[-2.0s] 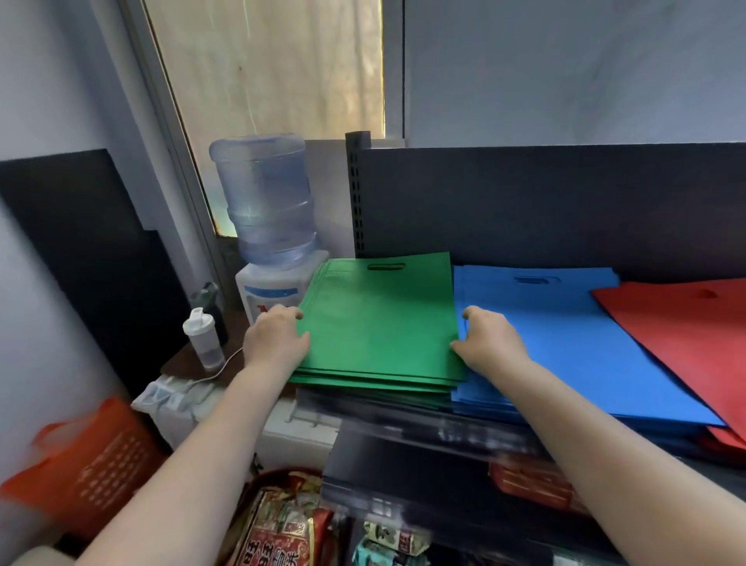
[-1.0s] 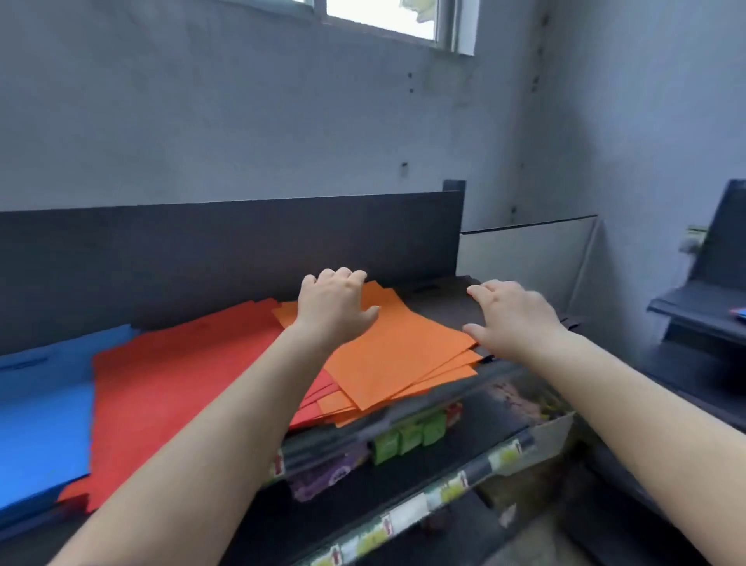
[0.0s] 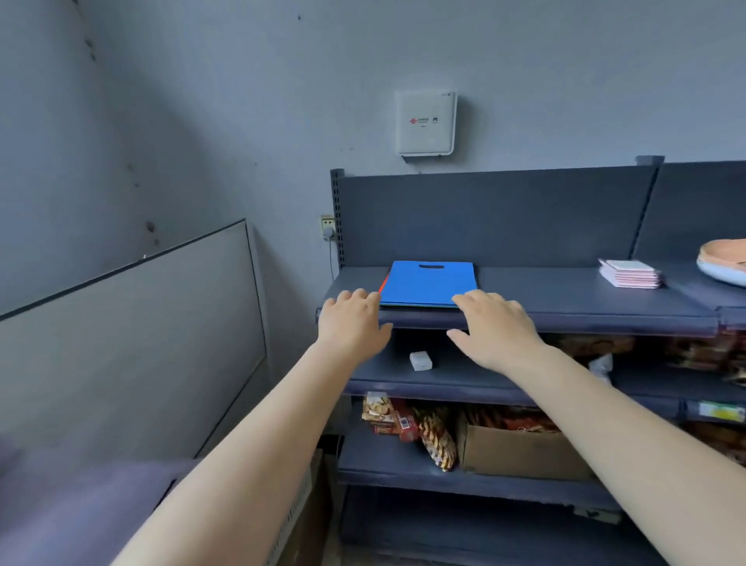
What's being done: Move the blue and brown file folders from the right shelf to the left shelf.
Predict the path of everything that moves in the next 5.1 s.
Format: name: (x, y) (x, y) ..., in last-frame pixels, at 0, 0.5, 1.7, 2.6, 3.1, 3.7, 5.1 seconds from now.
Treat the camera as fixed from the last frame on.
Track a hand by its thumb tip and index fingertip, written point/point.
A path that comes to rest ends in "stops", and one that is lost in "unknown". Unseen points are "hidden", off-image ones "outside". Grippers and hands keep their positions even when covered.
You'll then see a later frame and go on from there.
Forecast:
blue bag-style folder: (429, 284) (429, 284) (445, 283) (442, 269) (413, 282) (293, 343) hidden
dark brown bag-style folder: hidden hidden (396, 276) (377, 285) (323, 299) (113, 415) outside
left hand: (390, 320)/(375, 297) (411, 292)/(400, 281) (407, 296)/(398, 289) (364, 284)/(365, 280) (337, 316)/(345, 306) (213, 465)/(224, 439) unknown
right hand: (446, 325)/(453, 300) (457, 294)/(462, 279) (488, 290)/(500, 295) (490, 290)/(479, 270) (467, 297)/(459, 282) (370, 351)/(363, 333) outside

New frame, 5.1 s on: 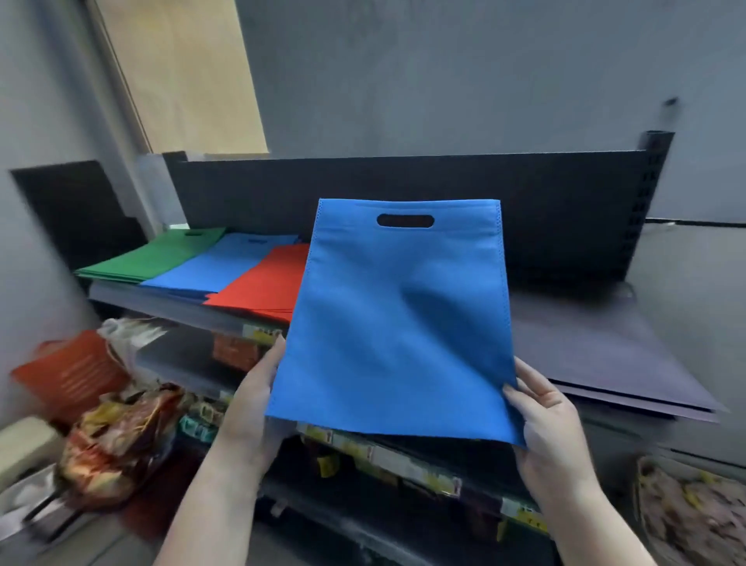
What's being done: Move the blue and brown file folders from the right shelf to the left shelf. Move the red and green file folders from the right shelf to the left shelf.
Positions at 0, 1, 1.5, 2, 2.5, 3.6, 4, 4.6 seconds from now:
blue bag-style folder: (402, 319) (139, 248) (187, 227) (215, 263) (223, 267) stops
left hand: (284, 334)/(327, 330) (60, 281)/(60, 266) (134, 249)/(131, 237) (173, 263)/(175, 257) (197, 243)/(205, 228) (638, 490)/(679, 443) outside unknown
right hand: (499, 388)/(493, 355) (213, 286)/(192, 265) (229, 260)/(214, 244) (241, 278)/(251, 272) (242, 263)/(262, 250) outside unknown

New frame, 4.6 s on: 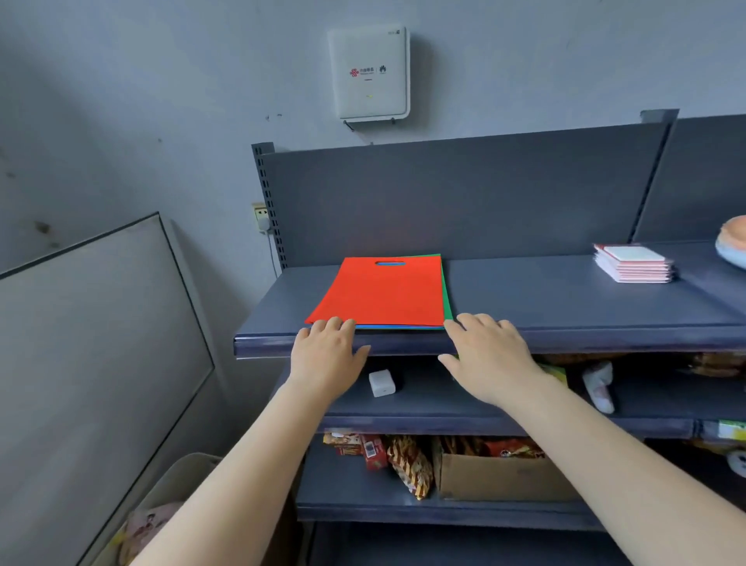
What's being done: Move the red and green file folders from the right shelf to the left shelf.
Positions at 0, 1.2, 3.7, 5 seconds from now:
red bag-style folder: (385, 291) (408, 283) hidden hidden
left hand: (367, 341)/(351, 326) (368, 312)/(362, 299) unknown
right hand: (435, 348)/(444, 318) (460, 301)/(461, 304) unknown

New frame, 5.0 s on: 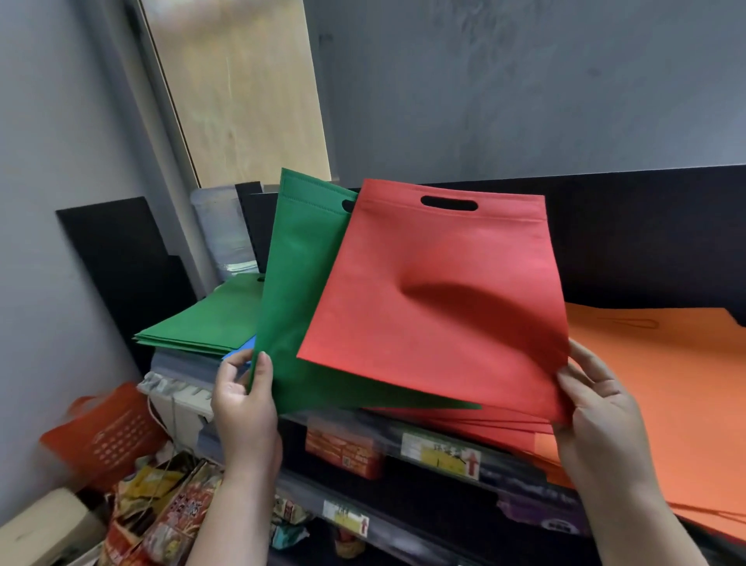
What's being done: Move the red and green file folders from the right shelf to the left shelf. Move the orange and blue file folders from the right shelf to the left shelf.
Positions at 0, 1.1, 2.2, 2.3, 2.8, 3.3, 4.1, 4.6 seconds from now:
red bag-style folder: (443, 298) (206, 259) (287, 273) (313, 273) (429, 354) (434, 364) hidden hidden
green bag-style folder: (301, 292) (191, 290) (238, 317) (238, 317) (238, 317) hidden hidden hidden
left hand: (262, 351)/(261, 351) (145, 299)/(141, 298) (275, 288)/(276, 281) (303, 289)/(305, 281) (386, 348)/(378, 322) (688, 422)/(659, 365) unknown
right hand: (551, 364)/(546, 336) (296, 298)/(282, 279) (392, 320)/(375, 297) (428, 321)/(406, 298) (550, 390)/(567, 357) outside unknown

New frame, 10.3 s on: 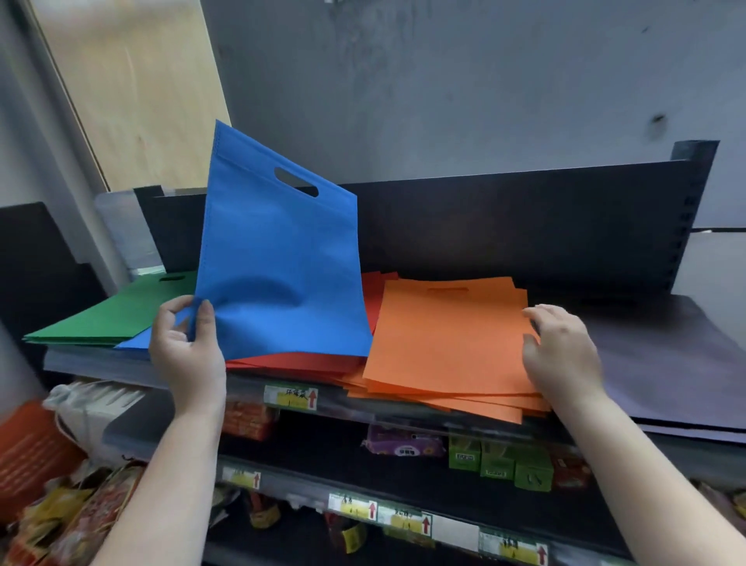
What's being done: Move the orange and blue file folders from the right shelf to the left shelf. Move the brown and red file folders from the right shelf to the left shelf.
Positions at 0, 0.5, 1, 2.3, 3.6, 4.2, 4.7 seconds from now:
orange bag-style folder: (452, 336) (495, 347) (495, 347) (495, 347) hidden hidden hidden
blue bag-style folder: (283, 257) (223, 242) (192, 271) (182, 308) hidden hidden hidden
left hand: (201, 300)/(198, 299) (134, 268)/(128, 272) (133, 279)/(127, 282) (330, 261)/(326, 248) unknown
right hand: (532, 335)/(527, 308) (326, 278)/(326, 283) (257, 297)/(253, 300) (396, 276)/(415, 252) unknown

